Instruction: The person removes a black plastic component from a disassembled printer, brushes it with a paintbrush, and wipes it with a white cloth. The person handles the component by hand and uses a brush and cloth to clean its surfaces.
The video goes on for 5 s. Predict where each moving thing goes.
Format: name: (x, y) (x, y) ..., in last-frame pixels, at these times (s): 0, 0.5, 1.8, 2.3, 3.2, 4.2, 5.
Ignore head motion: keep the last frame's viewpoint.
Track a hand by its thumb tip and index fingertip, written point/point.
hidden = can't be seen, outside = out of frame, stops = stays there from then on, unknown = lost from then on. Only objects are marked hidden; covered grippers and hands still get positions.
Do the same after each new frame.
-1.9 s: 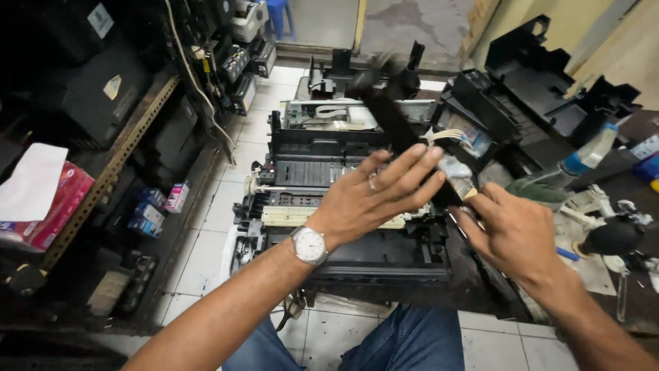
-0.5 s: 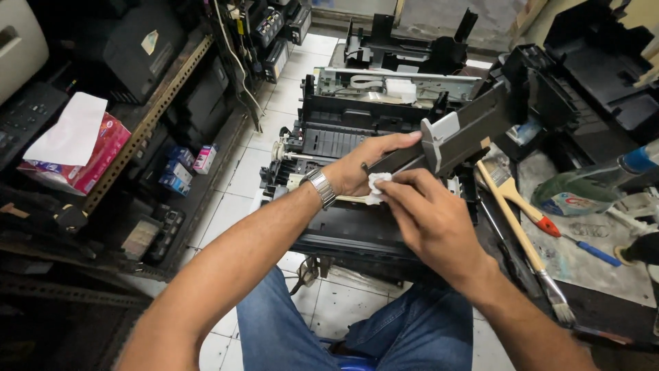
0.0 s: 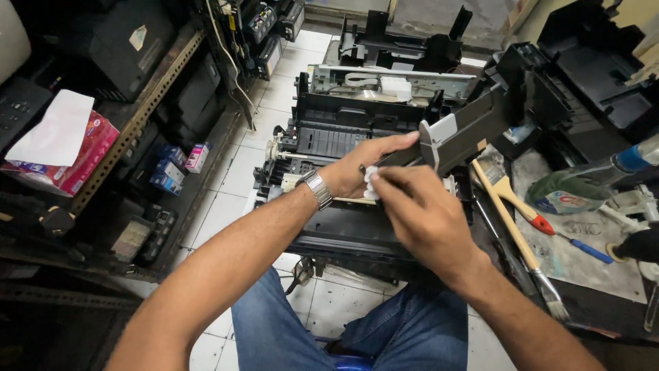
long black plastic printer part with grey paper guide: (463, 132) (459, 138) (453, 134) (447, 130) (455, 132) (449, 138) (421, 144)
small crumpled white cloth: (371, 181) (363, 194) (384, 195) (388, 188) (422, 169) (423, 195) (368, 251)
left hand: (415, 137)/(428, 157) (418, 138)/(431, 159) (418, 132)/(432, 160) (419, 136)/(428, 165) (426, 144)/(431, 184) (421, 127)/(439, 168) (411, 125)/(429, 167)
right hand: (390, 185)/(378, 175) (388, 194)/(374, 186) (395, 195)/(381, 184) (400, 190)/(390, 182) (428, 177)/(420, 169) (427, 195)/(422, 186) (371, 248)/(368, 242)

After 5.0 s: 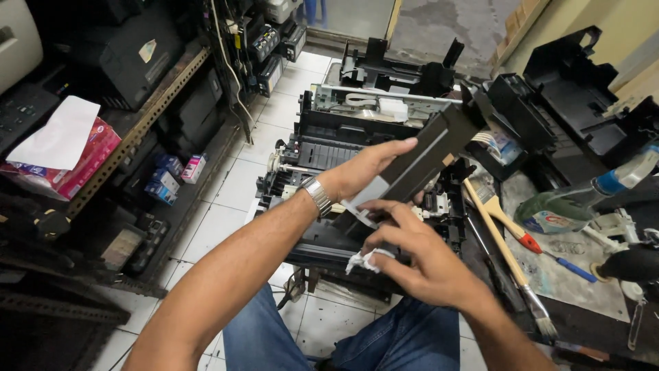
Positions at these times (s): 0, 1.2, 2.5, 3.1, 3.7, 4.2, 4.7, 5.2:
long black plastic printer part with grey paper guide: (420, 160) (401, 169) (404, 165) (409, 166) (412, 161) (415, 159) stops
small crumpled white cloth: (369, 260) (412, 140) (406, 166) (442, 136) (452, 114) (458, 140) (449, 164) (462, 114)
left hand: (412, 143)/(427, 183) (391, 108)/(434, 177) (407, 109)/(430, 172) (411, 120)/(434, 182) (411, 115)/(432, 181) (408, 110)/(436, 175) (409, 111)/(434, 179) (414, 116)/(440, 181)
right hand: (372, 256)/(369, 251) (420, 141)/(418, 135) (407, 180)/(405, 168) (449, 145)/(443, 137) (461, 119)/(460, 112) (466, 146)/(464, 136) (457, 171)/(451, 161) (469, 127)/(467, 111)

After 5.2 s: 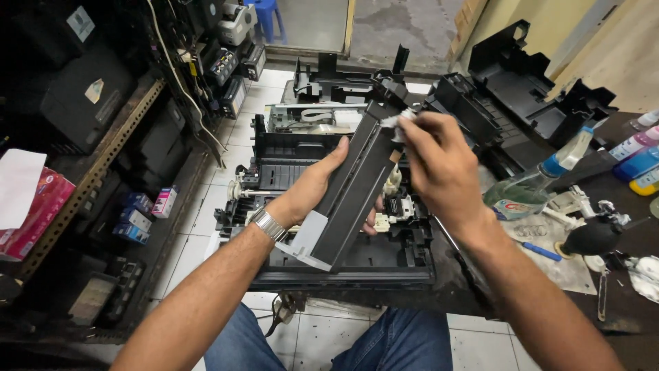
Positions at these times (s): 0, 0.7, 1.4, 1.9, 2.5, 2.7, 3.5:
small crumpled white cloth: (398, 123) (413, 136) (377, 95) (391, 111) (394, 109) (389, 116) (489, 203)
left hand: (348, 133)/(384, 192) (348, 133)/(378, 188) (364, 149)/(378, 192) (362, 153)/(380, 195) (371, 159)/(381, 205) (372, 164)/(378, 209) (348, 144)/(376, 183)
right hand: (408, 134)/(402, 120) (425, 140)/(422, 132) (378, 95)/(389, 89) (390, 117)/(396, 108) (391, 119)/(393, 99) (388, 118)/(394, 105) (484, 199)/(493, 192)

